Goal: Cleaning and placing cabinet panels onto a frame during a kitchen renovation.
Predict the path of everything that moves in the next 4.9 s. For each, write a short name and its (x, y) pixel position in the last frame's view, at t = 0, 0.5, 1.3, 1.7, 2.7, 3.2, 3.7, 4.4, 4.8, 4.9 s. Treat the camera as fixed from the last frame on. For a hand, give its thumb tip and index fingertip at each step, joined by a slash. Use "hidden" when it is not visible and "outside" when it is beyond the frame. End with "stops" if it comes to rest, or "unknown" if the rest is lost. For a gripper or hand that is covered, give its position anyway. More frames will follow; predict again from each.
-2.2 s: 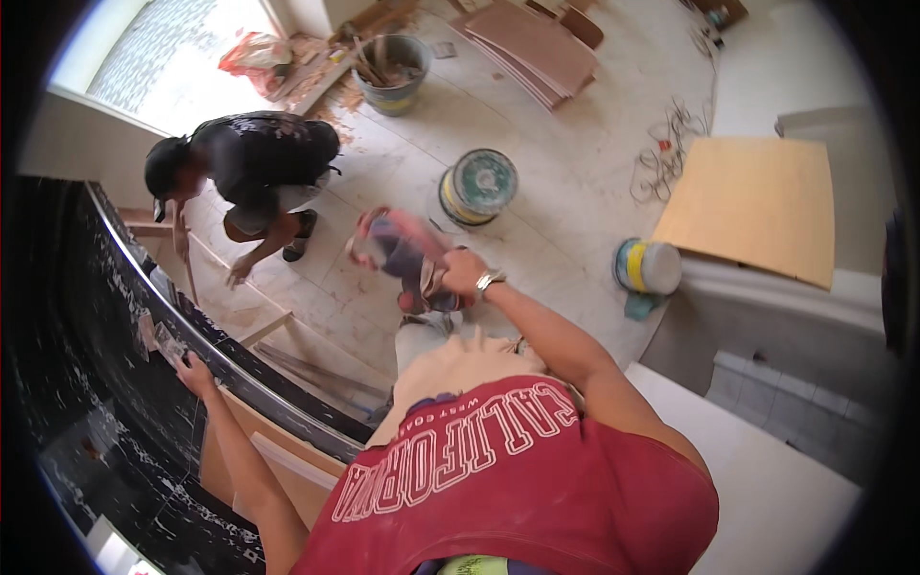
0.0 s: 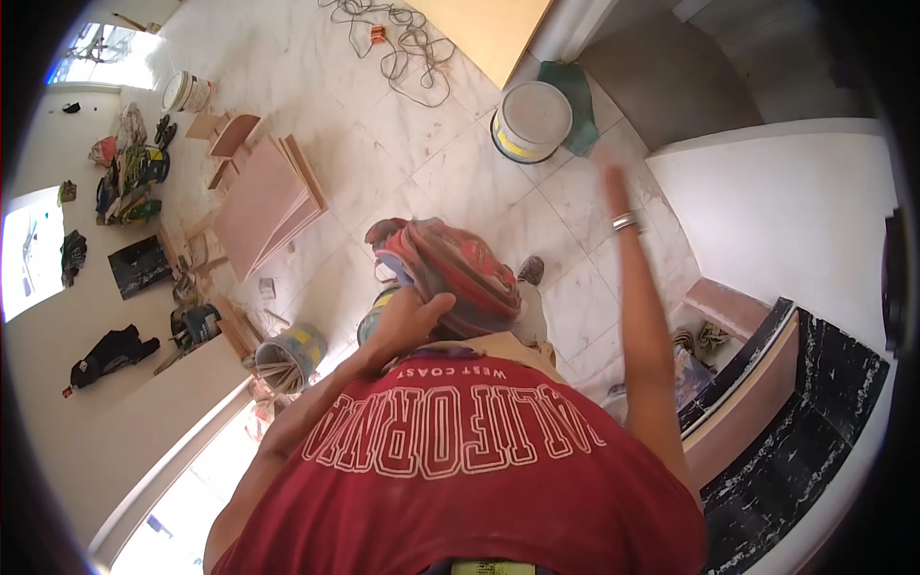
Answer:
red patterned backpack: (448, 276) (438, 275) (551, 246) (636, 271) (794, 409) (775, 459) (784, 464) (780, 451) (803, 417) (800, 389)
left hand: (449, 298)/(438, 310) (433, 300)/(433, 299) (533, 240)/(522, 223) (610, 270)/(617, 232) (816, 386)/(812, 376) (783, 423)/(793, 417) (796, 454)/(800, 452) (793, 455)/(796, 455) (830, 425)/(834, 420) (828, 399)/(832, 393)
right hand: (586, 161)/(582, 155) (667, 147)/(648, 154) (724, 542)/(738, 532) (644, 326)/(670, 288) (781, 438)/(774, 432) (793, 462)/(789, 453) (756, 491)/(753, 482) (724, 400)/(716, 398) (583, 312)/(575, 307) (564, 278)/(555, 274)

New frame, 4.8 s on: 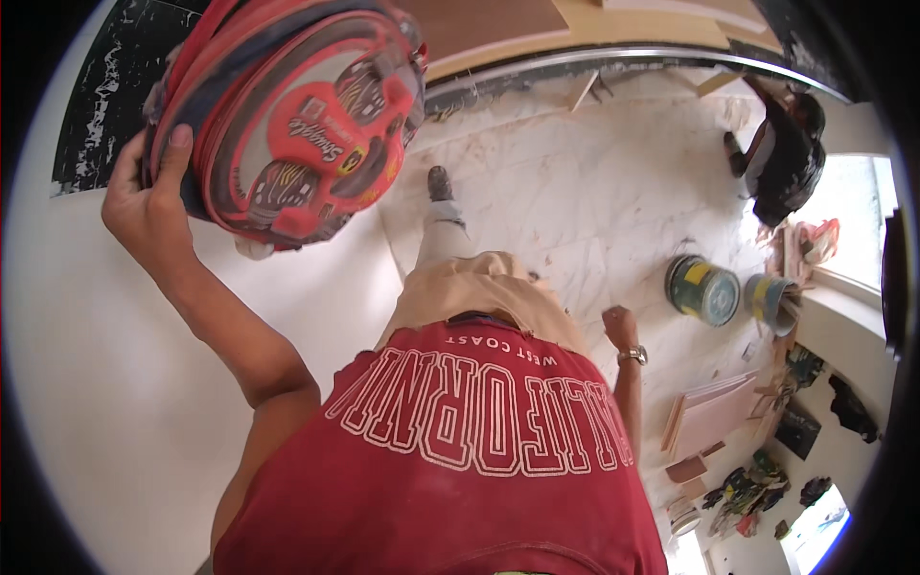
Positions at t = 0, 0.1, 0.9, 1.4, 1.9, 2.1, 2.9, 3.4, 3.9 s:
red patterned backpack: (287, 122) (305, 177) (411, 268) (435, 275) (458, 288) (477, 296) (500, 325) (484, 328) (464, 315)
left hand: (184, 120)/(168, 119) (211, 170)/(197, 172) (398, 292)/(385, 284) (411, 297)/(401, 290) (427, 310)/(418, 298) (447, 327)/(439, 313) (476, 363)/(466, 351) (464, 366)/(454, 357) (453, 332)/(446, 322)
right hand: (603, 307)/(604, 309) (604, 342)/(607, 344) (544, 452)/(547, 439) (498, 484)/(504, 472) (532, 486)/(534, 479) (564, 488)/(568, 481) (607, 471)/(614, 464) (598, 352)/(594, 357) (570, 345)/(569, 346)

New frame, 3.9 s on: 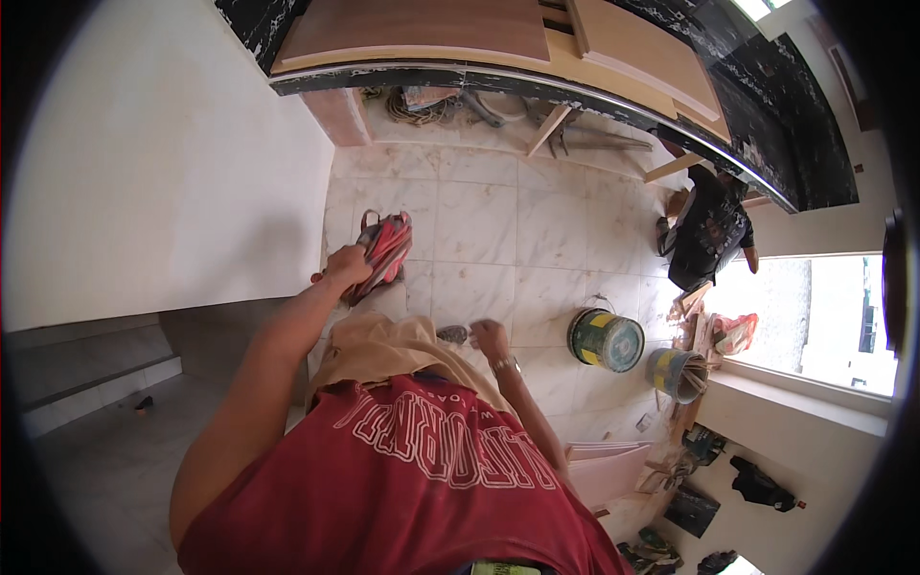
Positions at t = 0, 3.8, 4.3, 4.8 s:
left hand: (364, 264)/(360, 256) (319, 50)/(316, 43) (322, 49)/(319, 48) (471, 318)/(477, 318)
right hand: (469, 320)/(467, 326) (408, 176)/(412, 176) (467, 276)/(470, 282) (433, 411)/(431, 410)

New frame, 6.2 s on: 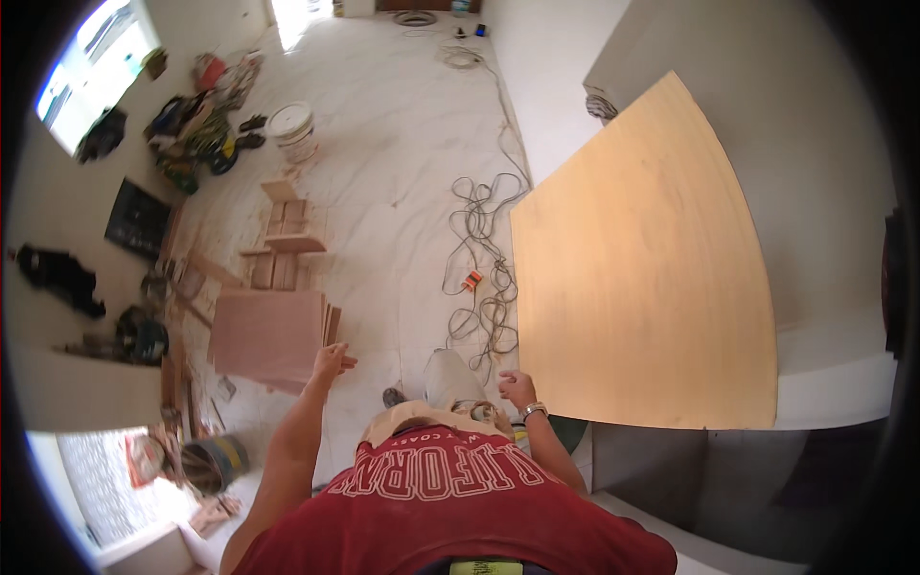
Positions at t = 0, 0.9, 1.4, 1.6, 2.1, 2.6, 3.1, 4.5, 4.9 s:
left hand: (344, 342)/(351, 348) (345, 253)/(358, 259) (290, 177)/(295, 187) (316, 195)/(326, 205) (372, 155)/(363, 162) (420, 89)/(421, 92) (434, 117)/(433, 121) (709, 181)/(737, 177) (708, 179)/(734, 175)
right hand: (499, 377)/(499, 372) (463, 185)/(467, 182) (395, 147)/(395, 152) (378, 134)/(381, 138) (362, 125)/(360, 128) (294, 143)/(296, 148) (330, 163)/(333, 163) (387, 144)/(389, 150) (409, 132)/(410, 140)

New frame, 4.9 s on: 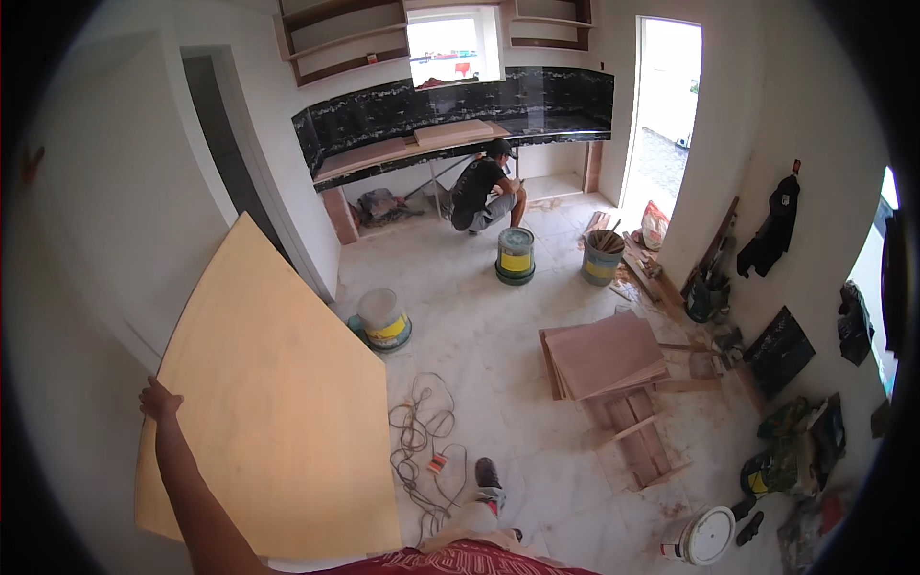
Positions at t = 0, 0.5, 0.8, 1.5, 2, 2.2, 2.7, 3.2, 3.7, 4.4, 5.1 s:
left hand: (176, 397)/(150, 375) (175, 391)/(156, 372) (175, 388)/(160, 372) (174, 389)/(161, 374) (173, 388)/(161, 375) (172, 389)/(159, 375) (173, 393)/(161, 378) (176, 377)/(161, 372) (174, 381)/(160, 370) (186, 369)/(172, 366) (196, 384)/(175, 377)
right hand: (541, 521)/(537, 520) (541, 567)/(535, 564) outside (406, 544)/(400, 547) (406, 525)/(411, 528) (440, 474)/(440, 478) (542, 518)/(541, 524) (549, 513)/(546, 516) (550, 513)/(545, 518) (545, 510)/(543, 516) (561, 511)/(559, 514)

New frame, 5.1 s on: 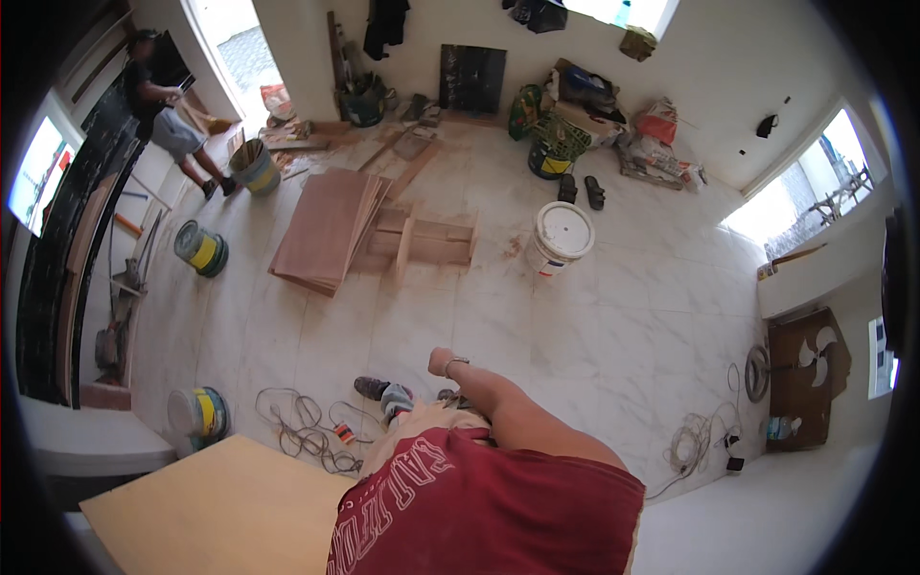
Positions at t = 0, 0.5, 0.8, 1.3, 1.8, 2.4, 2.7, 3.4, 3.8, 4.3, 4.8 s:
right hand: (435, 359)/(437, 361) (433, 372)/(429, 372) (373, 354)/(372, 344) (333, 361)/(329, 345) (389, 437)/(390, 428) (349, 416)/(350, 409) (401, 316)/(405, 322) (291, 276)/(294, 278) (285, 228)/(285, 232) (247, 187)/(250, 190) (304, 77)/(304, 81)

